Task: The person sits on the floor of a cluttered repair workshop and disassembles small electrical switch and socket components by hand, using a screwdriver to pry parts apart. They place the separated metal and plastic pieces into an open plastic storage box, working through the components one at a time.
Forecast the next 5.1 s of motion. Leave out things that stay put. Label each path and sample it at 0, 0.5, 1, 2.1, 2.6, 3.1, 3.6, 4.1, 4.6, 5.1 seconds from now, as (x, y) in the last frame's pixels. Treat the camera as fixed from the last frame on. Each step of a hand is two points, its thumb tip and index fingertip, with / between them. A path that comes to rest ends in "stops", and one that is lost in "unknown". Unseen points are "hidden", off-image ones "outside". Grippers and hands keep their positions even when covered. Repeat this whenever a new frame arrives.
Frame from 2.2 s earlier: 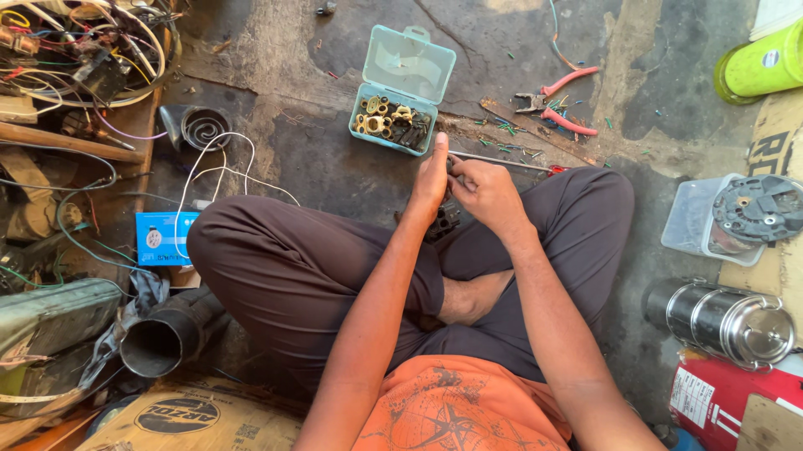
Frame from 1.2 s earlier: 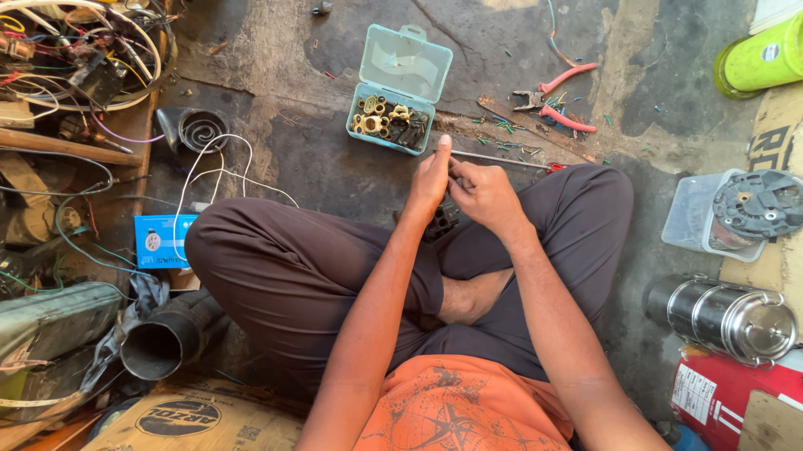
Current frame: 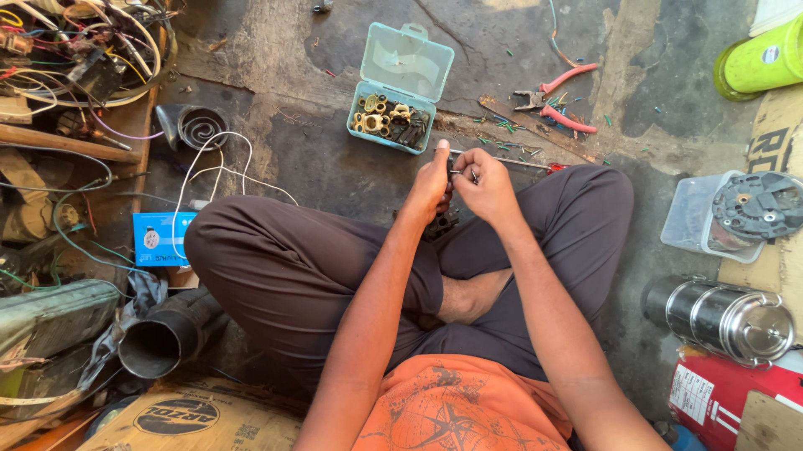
small square black switch component: (449, 173) (449, 174) (392, 138) (434, 204) (424, 195) (396, 156) (368, 121) (370, 119) stops
bunch of small metal screws: (474, 175) (474, 175) hidden (458, 214) (473, 200) (489, 186) hidden hidden hidden (431, 182)
left hand: (441, 136)/(449, 172) (445, 137)/(449, 174) (384, 103)/(402, 132) (423, 182)/(427, 198) (438, 171)/(429, 198) (424, 145)/(404, 142) (379, 124)/(349, 105) (388, 114)/(375, 114) (406, 162)/(431, 168) (419, 157)/(449, 157)
right hand: (456, 175)/(456, 168) (455, 176)/(460, 171) (514, 149)/(511, 149) (437, 210)/(441, 196) (443, 205)/(442, 201) (493, 190)/(487, 180) (481, 119)/(494, 118) (468, 115)/(475, 111) (450, 115)/(430, 129) (453, 162)/(447, 138)

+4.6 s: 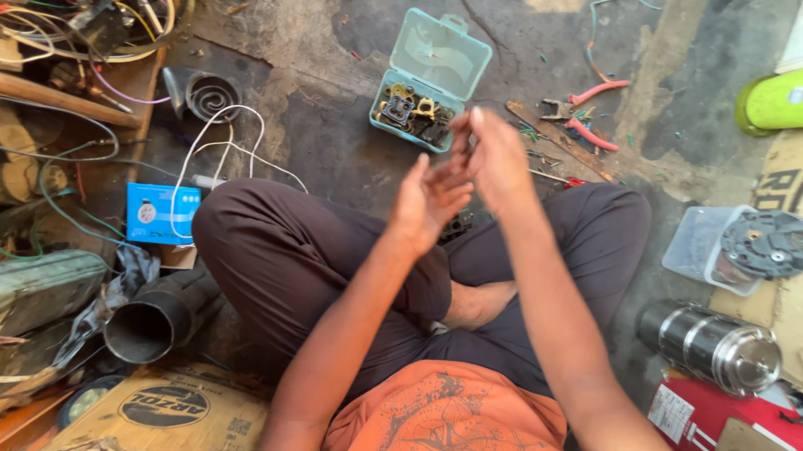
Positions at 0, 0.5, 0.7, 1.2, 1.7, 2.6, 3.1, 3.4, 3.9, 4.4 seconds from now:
black plastic terminal block with holes: (457, 225) (457, 225) (457, 225) (457, 225) (446, 213) (469, 200) stops
left hand: (424, 159)/(449, 168) (438, 155)/(470, 159) (443, 155)/(475, 154) (445, 157)/(469, 162) (427, 181)/(425, 168) (464, 174)/(453, 160) (464, 174)/(452, 160) (465, 174)/(453, 160) (470, 171)/(458, 159) (470, 171)/(458, 158)
right hand: (479, 117)/(456, 128) (482, 168)/(479, 142) (466, 194)/(467, 179) (470, 196)/(467, 184) (451, 187)/(460, 173) (479, 167)/(494, 156) (479, 166)/(498, 150) (479, 167)/(499, 150) (483, 166)/(496, 152) (484, 171)/(489, 158)

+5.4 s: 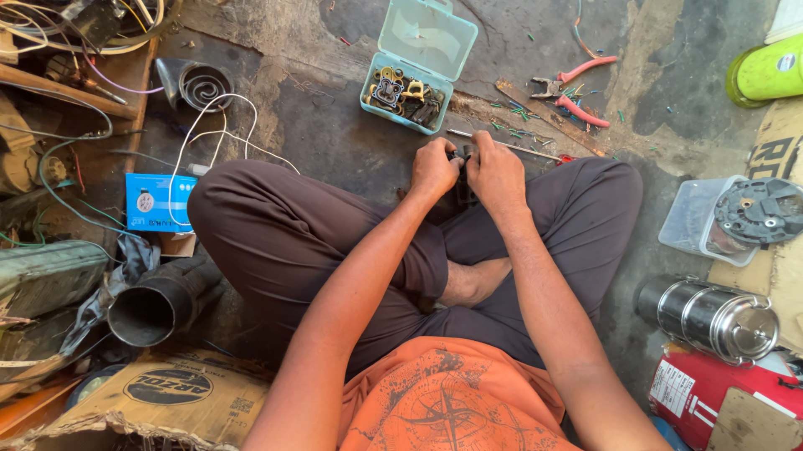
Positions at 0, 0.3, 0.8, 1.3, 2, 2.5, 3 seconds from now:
black plastic terminal block with holes: (463, 179) (465, 179) (468, 175) (476, 169) (476, 169) (476, 169) (464, 175)
bunch of small metal screws: hidden hidden hidden (444, 158) (449, 177) hidden hidden
left hand: (466, 156)/(453, 144) (466, 156)/(453, 144) (464, 151)/(453, 139) (441, 130)/(466, 138) (448, 157)/(470, 162) (430, 146)/(444, 146) (457, 179)/(447, 166)
right hand: (473, 149)/(475, 136) (472, 157)/(478, 147) (465, 142)/(481, 142) (501, 154)/(505, 146) (463, 186)/(459, 170) (475, 165)/(477, 156) (464, 178)/(462, 170)

